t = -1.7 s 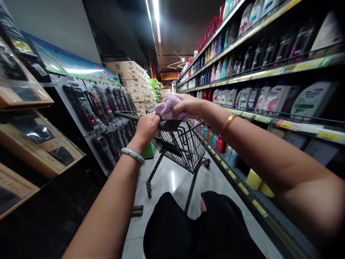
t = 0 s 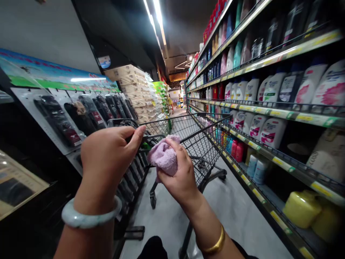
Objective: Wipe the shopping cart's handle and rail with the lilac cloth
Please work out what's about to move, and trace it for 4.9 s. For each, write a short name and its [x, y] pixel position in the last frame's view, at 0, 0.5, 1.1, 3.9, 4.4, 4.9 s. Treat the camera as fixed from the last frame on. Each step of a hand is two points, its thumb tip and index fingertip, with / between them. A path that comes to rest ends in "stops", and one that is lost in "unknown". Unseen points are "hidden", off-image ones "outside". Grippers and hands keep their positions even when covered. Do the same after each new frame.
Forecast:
lilac cloth: [165, 155] [167, 161] [177, 160] [185, 171] [184, 171] [176, 165]
black wire shopping cart: [181, 147] [181, 154] [190, 150] hidden hidden hidden
left hand: [145, 128]/[134, 142] [148, 126]/[137, 142] [171, 132]/[154, 142] unknown
right hand: [162, 167]/[164, 144] [163, 171]/[164, 154] [174, 165]/[177, 154] [184, 174]/[186, 168] [180, 173]/[187, 163] [176, 168]/[180, 157]

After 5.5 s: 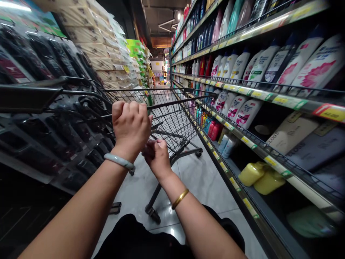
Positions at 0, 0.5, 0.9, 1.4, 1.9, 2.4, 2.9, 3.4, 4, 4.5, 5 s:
lilac cloth: [150, 148] [147, 153] [153, 155] [158, 161] [152, 160] [146, 158] [143, 153] [141, 146] [133, 141] [135, 145] [131, 146]
black wire shopping cart: [161, 122] [158, 124] [156, 127] [154, 133] [152, 136] [151, 137] [152, 124] [158, 123] [152, 131] [154, 133] [159, 133]
left hand: [152, 117]/[148, 111] [147, 118]/[145, 112] [148, 118]/[146, 112] [139, 120]/[134, 136] unknown
right hand: [144, 154]/[145, 142] [148, 160]/[149, 149] [151, 162]/[153, 152] [152, 165]/[155, 156] [149, 162]/[152, 154] [143, 162]/[144, 153] [144, 158]/[142, 148] [142, 152]/[140, 142] [136, 148]/[131, 139] [142, 150]/[134, 141] [141, 150]/[130, 142]

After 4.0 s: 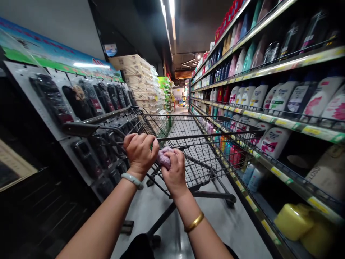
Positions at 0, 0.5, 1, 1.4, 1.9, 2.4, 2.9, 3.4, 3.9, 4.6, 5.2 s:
lilac cloth: [164, 158] [166, 162] [164, 161] [168, 159] [190, 147] [190, 146] [176, 165] [176, 186] [178, 183] [183, 168] [178, 175]
black wire shopping cart: [181, 151] [182, 153] [186, 153] [186, 153] [177, 154] [176, 156] [177, 157] [181, 151] [182, 147] [183, 152] [182, 151]
left hand: [156, 140]/[155, 142] [155, 139]/[152, 143] [154, 137]/[151, 145] [169, 141]/[169, 140] [158, 145]/[161, 139] [159, 147]/[163, 140] [167, 150]/[169, 145] [172, 151]/[173, 146] [172, 149]/[173, 144] [168, 152]/[174, 144] [169, 153]/[172, 146]
right hand: [166, 164]/[163, 156] [170, 166]/[166, 158] [170, 166]/[164, 158] [173, 165]/[167, 158] [191, 153]/[188, 145] [184, 151]/[184, 142] [171, 178]/[166, 172] [175, 192]/[171, 188] [177, 186]/[174, 184] [184, 174]/[179, 170] [178, 180]/[175, 178]

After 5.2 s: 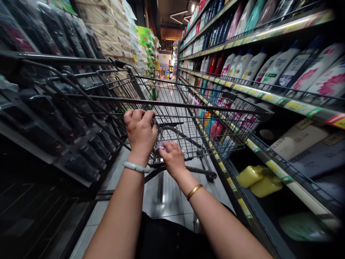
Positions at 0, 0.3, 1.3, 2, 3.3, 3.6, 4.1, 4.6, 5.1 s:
lilac cloth: [161, 149] [167, 138] [182, 120] [167, 135] [154, 144] [159, 154] [166, 138] [172, 138] [175, 146]
black wire shopping cart: [166, 122] [166, 122] [166, 123] [163, 127] [168, 127] [167, 125] [172, 122] stops
left hand: [150, 124]/[155, 116] [151, 123]/[154, 116] [152, 125]/[155, 117] [149, 125]/[153, 118] [140, 131]/[144, 111] [142, 133]/[142, 110] [160, 139]/[164, 133] [158, 139]/[162, 133] [156, 139]/[160, 136]
right hand: [161, 153]/[158, 151] [167, 146]/[162, 142] [178, 130]/[172, 122] [171, 137]/[166, 131] [156, 151]/[152, 147] [158, 156]/[155, 155] [167, 146]/[163, 142] [171, 146]/[168, 143] [173, 147]/[170, 144]

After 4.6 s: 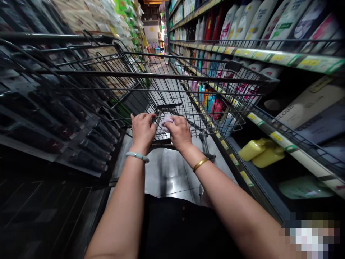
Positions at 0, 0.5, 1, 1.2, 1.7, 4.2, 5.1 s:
lilac cloth: [168, 121] [171, 129] [157, 125] [162, 107] [144, 88] hidden [143, 118]
black wire shopping cart: [168, 101] [167, 102] [164, 104] [163, 104] [152, 102] [137, 111] [130, 114]
left hand: [152, 123]/[156, 117] [151, 123]/[154, 120] [143, 126]/[146, 122] [154, 126]/[154, 117] [158, 129]/[160, 126] [139, 135]/[144, 132] [132, 126]/[138, 126]
right hand: [168, 129]/[164, 127] [169, 130]/[166, 128] [158, 127]/[154, 125] [162, 117]/[157, 111] [145, 91]/[138, 84] unknown

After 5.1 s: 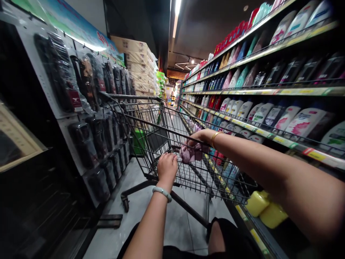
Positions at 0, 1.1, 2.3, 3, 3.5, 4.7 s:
lilac cloth: [190, 153] [205, 155] [199, 153] [209, 178] [204, 176] [220, 187]
black wire shopping cart: [175, 147] [180, 147] [183, 145] [188, 147] [188, 146] [194, 144]
left hand: [176, 156]/[177, 157] [180, 157]/[178, 158] [179, 157]/[176, 154] [196, 163]/[196, 160] [197, 161]/[197, 160] [187, 150]/[186, 151]
right hand: [182, 150]/[187, 155] [195, 151]/[195, 154] [194, 169]/[189, 167] [199, 184]/[196, 182] [194, 182]/[191, 180] [198, 176]/[196, 176]

